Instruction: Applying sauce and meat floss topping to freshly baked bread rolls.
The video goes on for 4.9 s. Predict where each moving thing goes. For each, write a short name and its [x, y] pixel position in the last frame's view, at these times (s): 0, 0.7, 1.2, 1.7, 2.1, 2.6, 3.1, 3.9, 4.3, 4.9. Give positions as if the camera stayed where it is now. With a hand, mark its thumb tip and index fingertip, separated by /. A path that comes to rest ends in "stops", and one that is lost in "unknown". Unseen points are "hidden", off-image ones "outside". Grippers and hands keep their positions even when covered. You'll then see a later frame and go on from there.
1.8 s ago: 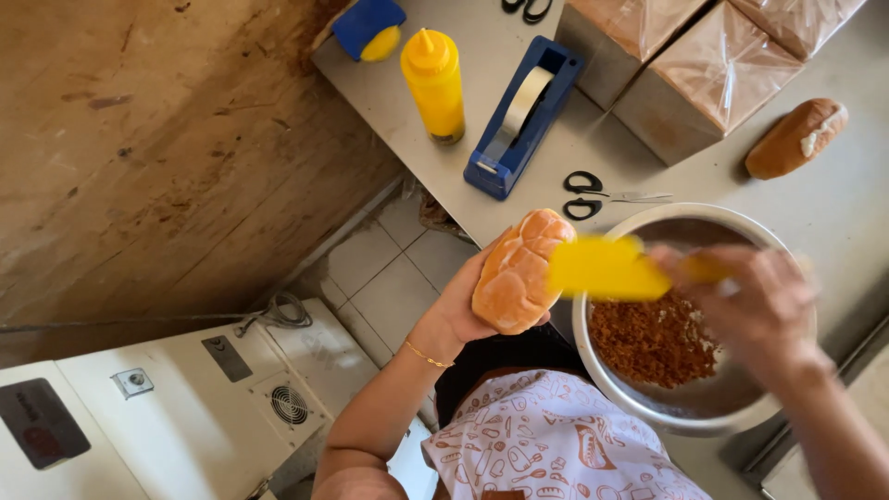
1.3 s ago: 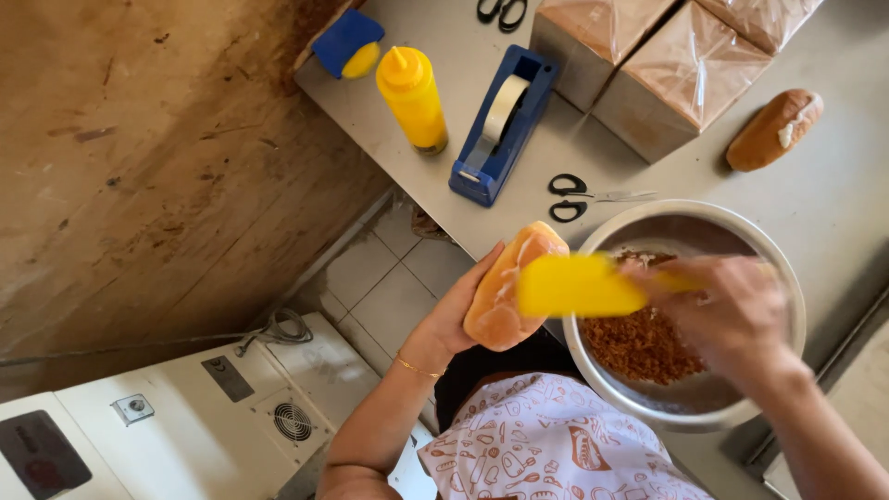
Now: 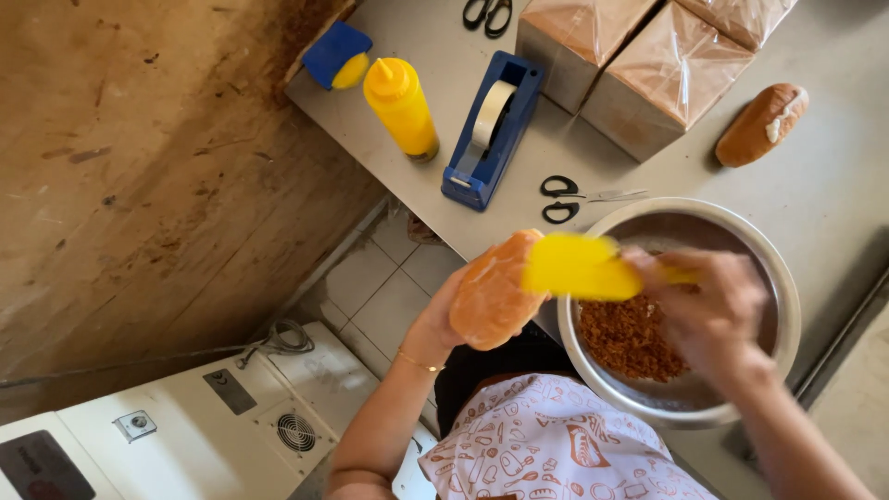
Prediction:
oval bread roll: [497, 290] [509, 277] [430, 265] [441, 292] [539, 289] [543, 288] [554, 291] [635, 315] stops
yellow plastic spatula: [625, 271] [586, 278] [576, 247] [523, 210] stops
left hand: [496, 254]/[538, 258] [487, 235]/[523, 254] [400, 237]/[442, 233] [412, 265]/[455, 262] [514, 248]/[555, 252] [519, 250]/[555, 251] [519, 260]/[545, 265] [615, 275]/[630, 284] stops
right hand: [641, 270]/[635, 263] [593, 314]/[581, 288] [578, 286]/[573, 255] [555, 257]/[545, 240] [666, 322]/[655, 275] [634, 351]/[640, 310] [651, 327]/[648, 301] [700, 317]/[692, 296] [681, 325]/[679, 317] [699, 311]/[683, 288]

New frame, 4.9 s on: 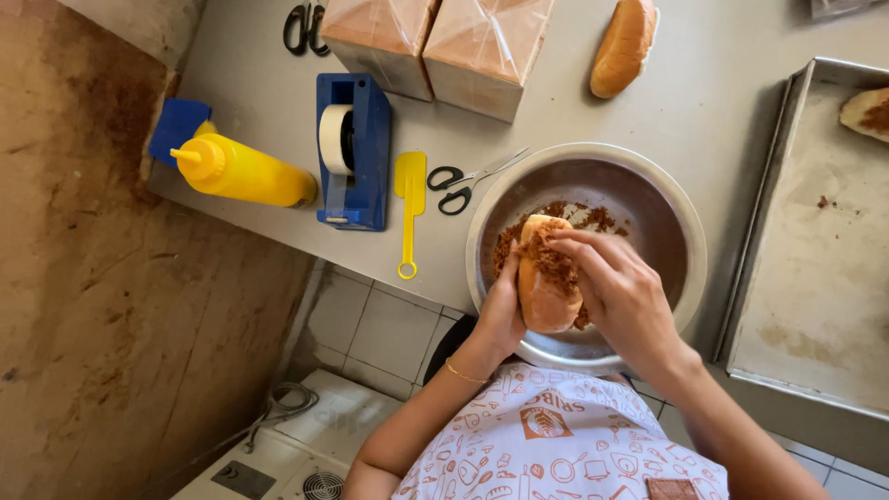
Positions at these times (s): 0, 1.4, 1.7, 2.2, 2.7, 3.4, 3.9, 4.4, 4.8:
oval bread roll: [549, 274] [551, 286] [546, 277] [547, 282] [547, 281] [538, 270] [549, 261] [553, 256] [552, 252]
left hand: [513, 244]/[541, 241] [517, 251]/[546, 251] [513, 243]/[547, 246] [516, 251]/[542, 251] [521, 250]/[542, 242] [505, 246]/[519, 236] [512, 229]/[544, 232] [513, 226]/[547, 226] [506, 223]/[545, 227]
right hand: [576, 260]/[552, 244] [547, 247]/[559, 195] [548, 279]/[566, 196] [580, 233]/[600, 181] [552, 275]/[573, 196] [584, 295]/[574, 290] [577, 280]/[569, 262] [571, 282]/[561, 276] [556, 292]/[549, 270]

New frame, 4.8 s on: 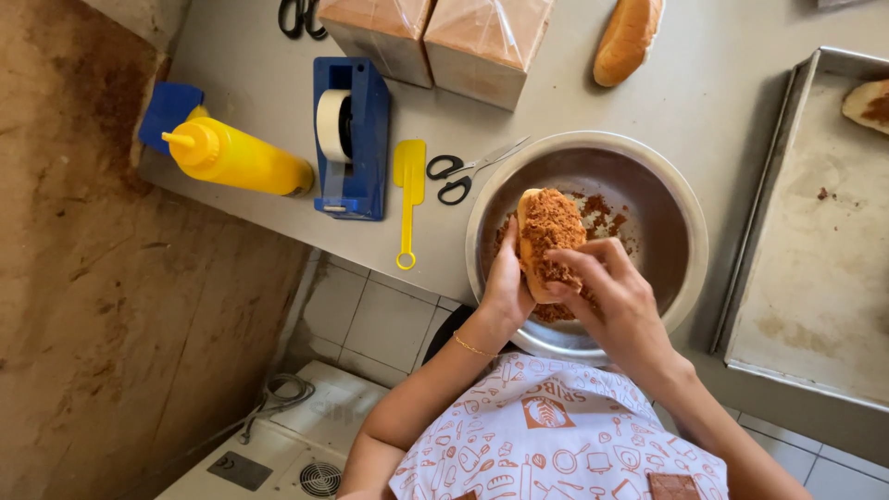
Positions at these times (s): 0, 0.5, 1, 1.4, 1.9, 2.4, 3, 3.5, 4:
right hand: [556, 284]/[549, 262] [569, 279]/[559, 275] [541, 273]/[575, 229] [565, 246]/[598, 209] [556, 288]/[594, 220] [550, 274]/[598, 209] [611, 217]/[629, 184] [594, 279]/[575, 260] [582, 249]/[576, 243]

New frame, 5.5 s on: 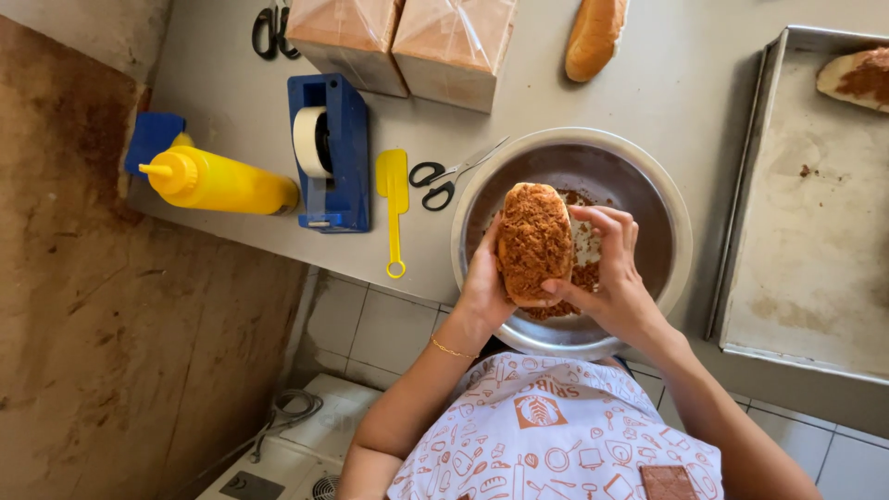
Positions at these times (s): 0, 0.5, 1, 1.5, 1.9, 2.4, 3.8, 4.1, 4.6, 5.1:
oval bread roll: [535, 244] [525, 243] [527, 240] [532, 241] [543, 251] [549, 251] [563, 241] [564, 240] [587, 277] [571, 247]
left hand: [491, 206]/[534, 218] [484, 213]/[521, 214] [484, 213]/[522, 215] [490, 212]/[531, 216] [501, 215]/[543, 221] [504, 212]/[548, 215] [564, 248]/[522, 195] [508, 226]/[519, 201] [551, 226]/[578, 242] [530, 239]/[560, 228]
right hand: [541, 290]/[575, 209] [574, 276]/[562, 262] [558, 278]/[560, 264] [556, 276]/[564, 248] [547, 262]/[588, 201] [597, 236]/[628, 191] [552, 298]/[634, 247] [557, 298]/[651, 233] [654, 297]/[628, 183] [641, 259]/[649, 198]

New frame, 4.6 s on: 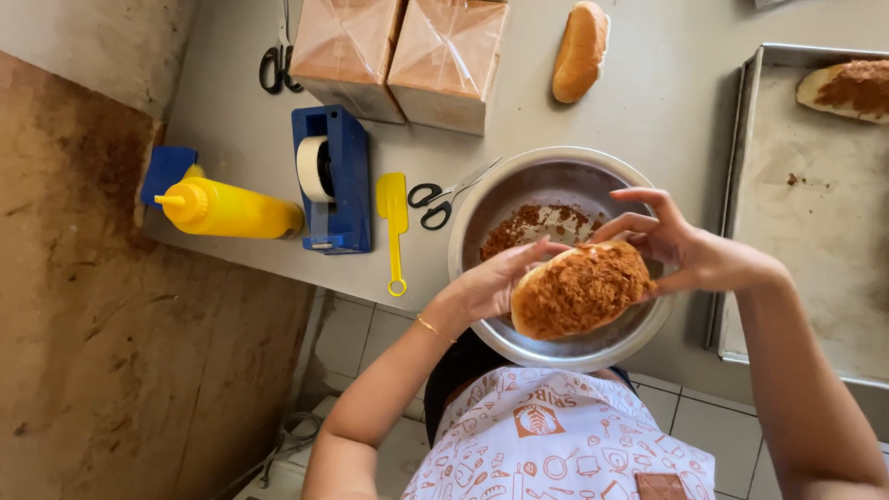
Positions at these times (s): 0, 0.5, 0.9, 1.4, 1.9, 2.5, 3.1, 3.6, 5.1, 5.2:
oval bread roll: [581, 289] [564, 260] [559, 238] [558, 244] [556, 248] [555, 248] [554, 250] [611, 246] [871, 142] [871, 140]
left hand: [543, 241]/[572, 255] [523, 253]/[553, 243] [515, 248]/[522, 214] [505, 235]/[521, 216] [505, 262]/[522, 221] [503, 249]/[518, 218] [549, 278]/[523, 214] [524, 241]/[561, 218] [798, 119]/[774, 125] [796, 120]/[771, 128]
right hand: [646, 306]/[615, 197] [632, 270]/[636, 211] [555, 316]/[608, 253] [557, 320]/[603, 257] [559, 320]/[604, 260] [555, 321]/[601, 261] [558, 319]/[603, 260] [591, 324]/[645, 262] [836, 201]/outside [835, 195]/outside

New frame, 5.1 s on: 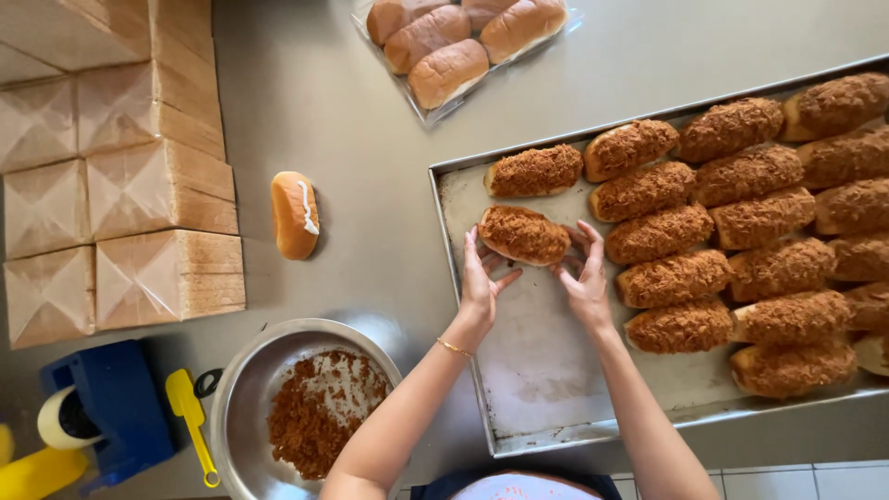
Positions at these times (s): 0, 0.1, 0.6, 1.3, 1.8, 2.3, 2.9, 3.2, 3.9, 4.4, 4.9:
oval bread roll: [524, 235] [525, 232] [531, 214] [539, 206] [536, 206] [541, 204] [524, 203] stops
bread roll with white cream stripe: [294, 214] [294, 214] [294, 214] [294, 214] [294, 214] [294, 214] [294, 214] [294, 214] [329, 180] [334, 192] [197, 498]
left hand: [467, 232]/[477, 224] [468, 233]/[478, 225] [473, 225]/[485, 218] [480, 219]/[493, 213] [482, 217]/[493, 212] [480, 220]/[495, 213] [438, 252]/[470, 239] [341, 388]/[355, 381] [235, 469]/[213, 446] [237, 456]/[219, 426] [190, 498]/[224, 451]
right hand: [551, 270]/[579, 221] [551, 263]/[584, 220] [562, 256]/[601, 219] [558, 257]/[604, 221] [558, 256]/[600, 218] [558, 257]/[601, 217] [556, 275]/[565, 253] [385, 415]/[380, 402] [325, 208]/[392, 185] [354, 211]/[410, 169] outside/[246, 451]

